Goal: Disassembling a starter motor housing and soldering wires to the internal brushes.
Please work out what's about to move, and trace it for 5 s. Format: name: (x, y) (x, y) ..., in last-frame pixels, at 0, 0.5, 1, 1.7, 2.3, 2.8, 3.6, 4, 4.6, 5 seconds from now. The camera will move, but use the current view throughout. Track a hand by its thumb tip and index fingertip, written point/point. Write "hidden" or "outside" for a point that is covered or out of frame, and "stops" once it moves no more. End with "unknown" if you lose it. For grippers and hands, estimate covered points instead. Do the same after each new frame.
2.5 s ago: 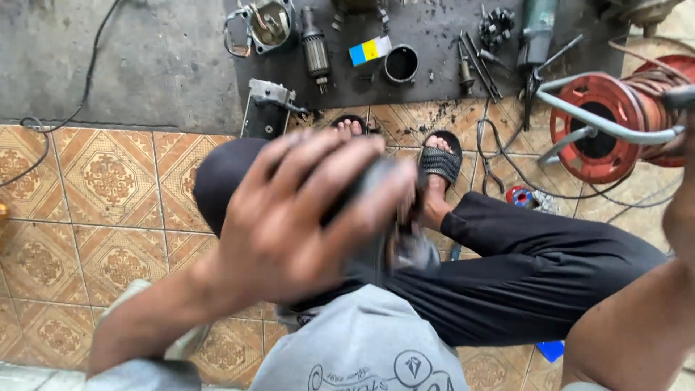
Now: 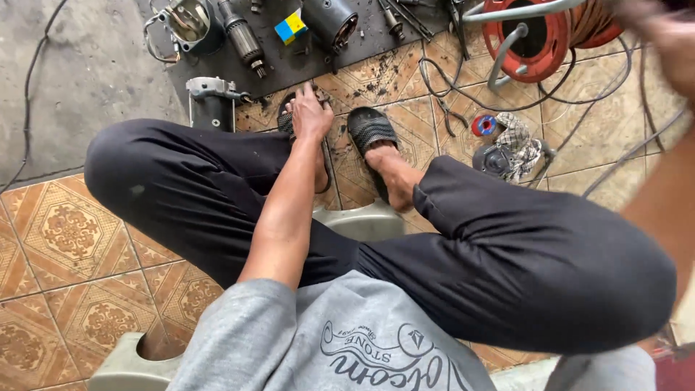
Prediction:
length of thin solder wire: hidden hidden hidden hidden hidden hidden (597, 86) (466, 85) (379, 58) (378, 63)
small flat grey strip: hidden hidden (402, 101) (404, 93) (415, 112) (413, 100) stops
left hand: (325, 106)/(313, 86) (359, 113)/(353, 106) (388, 97)/(385, 96) (407, 95)/(401, 92) (366, 67)/(355, 86) (385, 106)/(386, 101) (410, 92)/(409, 96) (465, 64)/(467, 70) (384, 54)/(389, 55) (376, 59)/(382, 61)
right hand: (594, 34)/(600, 7) (404, 114)/(408, 108) (410, 97)/(410, 92) (401, 100)/(410, 89) (413, 117)/(419, 113) (470, 168)/(475, 161) (599, 96)/(590, 95) (445, 101)/(444, 101) (433, 100)/(431, 101) (454, 104)/(454, 105)

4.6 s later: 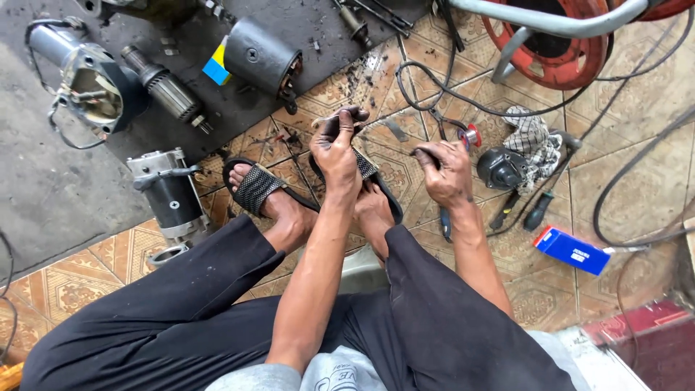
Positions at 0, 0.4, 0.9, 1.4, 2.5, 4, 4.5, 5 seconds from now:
black cylindrical motor housing: (261, 58) (261, 58) (261, 58) (261, 58) (261, 58) hidden (255, 70) (254, 77)
soldering iron with blue-grey handle: (445, 219) (445, 219) (445, 219) (445, 219) (473, 163) (305, 132) (302, 133) (354, 122)
red and blue solder spool: (470, 137) (470, 137) (470, 137) (470, 137) (470, 137) (311, 128) (305, 130) (234, 140)
length of thin solder wire: (339, 117) (339, 121) (340, 129) (353, 128) (306, 132) (315, 160) (305, 160) hidden
left hand: (344, 112)/(351, 109) (336, 116)/(344, 116) (332, 121)/(341, 114) (343, 122)/(356, 116) (287, 114)/(301, 103) unknown
right hand: (418, 152)/(415, 153) (445, 146)/(445, 147) (457, 141)/(456, 142) (477, 132)/(477, 129) (454, 158)/(478, 146) (327, 140)/(327, 119) (327, 143)/(318, 112) (387, 137)/(393, 123)

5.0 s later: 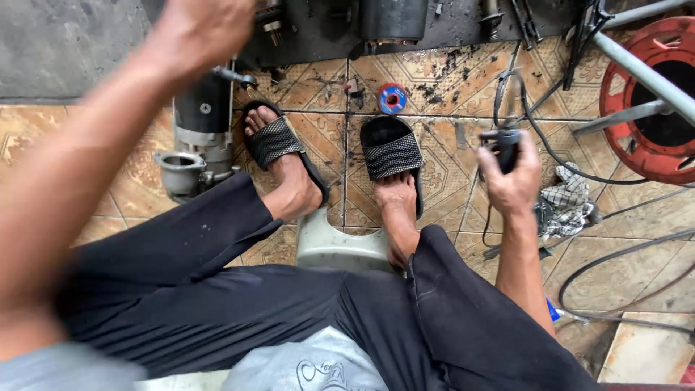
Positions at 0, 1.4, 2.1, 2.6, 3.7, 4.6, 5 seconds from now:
soldering iron with blue-grey handle: (507, 136) (439, 125) (447, 131) (438, 139) (550, 334) (552, 365) (543, 348)
length of thin solder wire: hidden (373, 134) (339, 90) (338, 88) (325, 109) (330, 113) (330, 113)
left hand: outside/(250, 19) (370, 133)/(369, 137) (334, 93)/(337, 96) (332, 87)/(324, 97) (319, 109)/(317, 116) (323, 114)/(321, 120) (323, 115)/(321, 120)
right hand: (479, 150)/(491, 138) (387, 133)/(420, 132) (443, 148)/(448, 136) (436, 158)/(434, 163) (547, 315)/(533, 266) (383, 187)/(377, 176) (381, 186)/(377, 177)

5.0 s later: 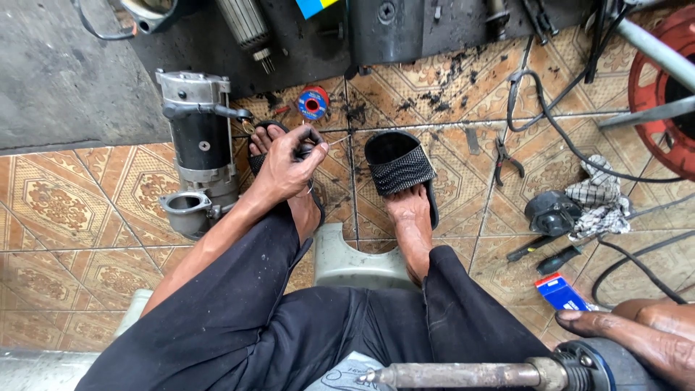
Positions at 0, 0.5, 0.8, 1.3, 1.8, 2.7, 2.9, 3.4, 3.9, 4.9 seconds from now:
soldering iron with blue-grey handle: (581, 371) (563, 331) (575, 351) (591, 356) (477, 158) (435, 131) (432, 127) stops
length of thin solder wire: (332, 142) (331, 141) (332, 140) (335, 143) (345, 133) (336, 104) (339, 101) (355, 88) stops
left hand: (325, 146)/(324, 150) (326, 147)/(325, 149) (326, 143)/(327, 147) (326, 148)/(330, 146) (338, 134)/(327, 146) (330, 103)/(331, 115) (335, 104)/(333, 110) (348, 98)/(343, 108) (351, 93)/(346, 103) (353, 91)/(344, 103)
right hand: (393, 202)/(388, 192) (391, 200)/(389, 190) (394, 204)/(388, 194) (390, 207)/(385, 194) (487, 180)/(499, 179) (443, 148)/(440, 133) (440, 144)/(435, 131) (437, 141)/(430, 138) stops

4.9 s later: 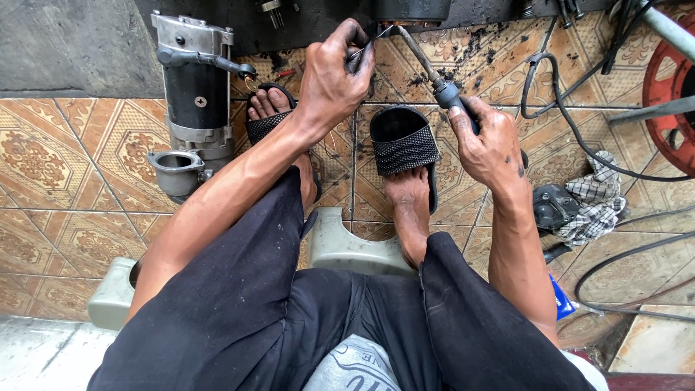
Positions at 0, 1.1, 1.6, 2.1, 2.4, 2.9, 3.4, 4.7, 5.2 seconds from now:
left hand: (372, 45)/(362, 57) (379, 42)/(369, 54) (376, 45)/(369, 53) (381, 41)/(373, 50) (385, 40)/(381, 39) (383, 36)/(376, 46) (385, 39)/(382, 39) (376, 48)/(366, 57) (372, 46)/(362, 59)

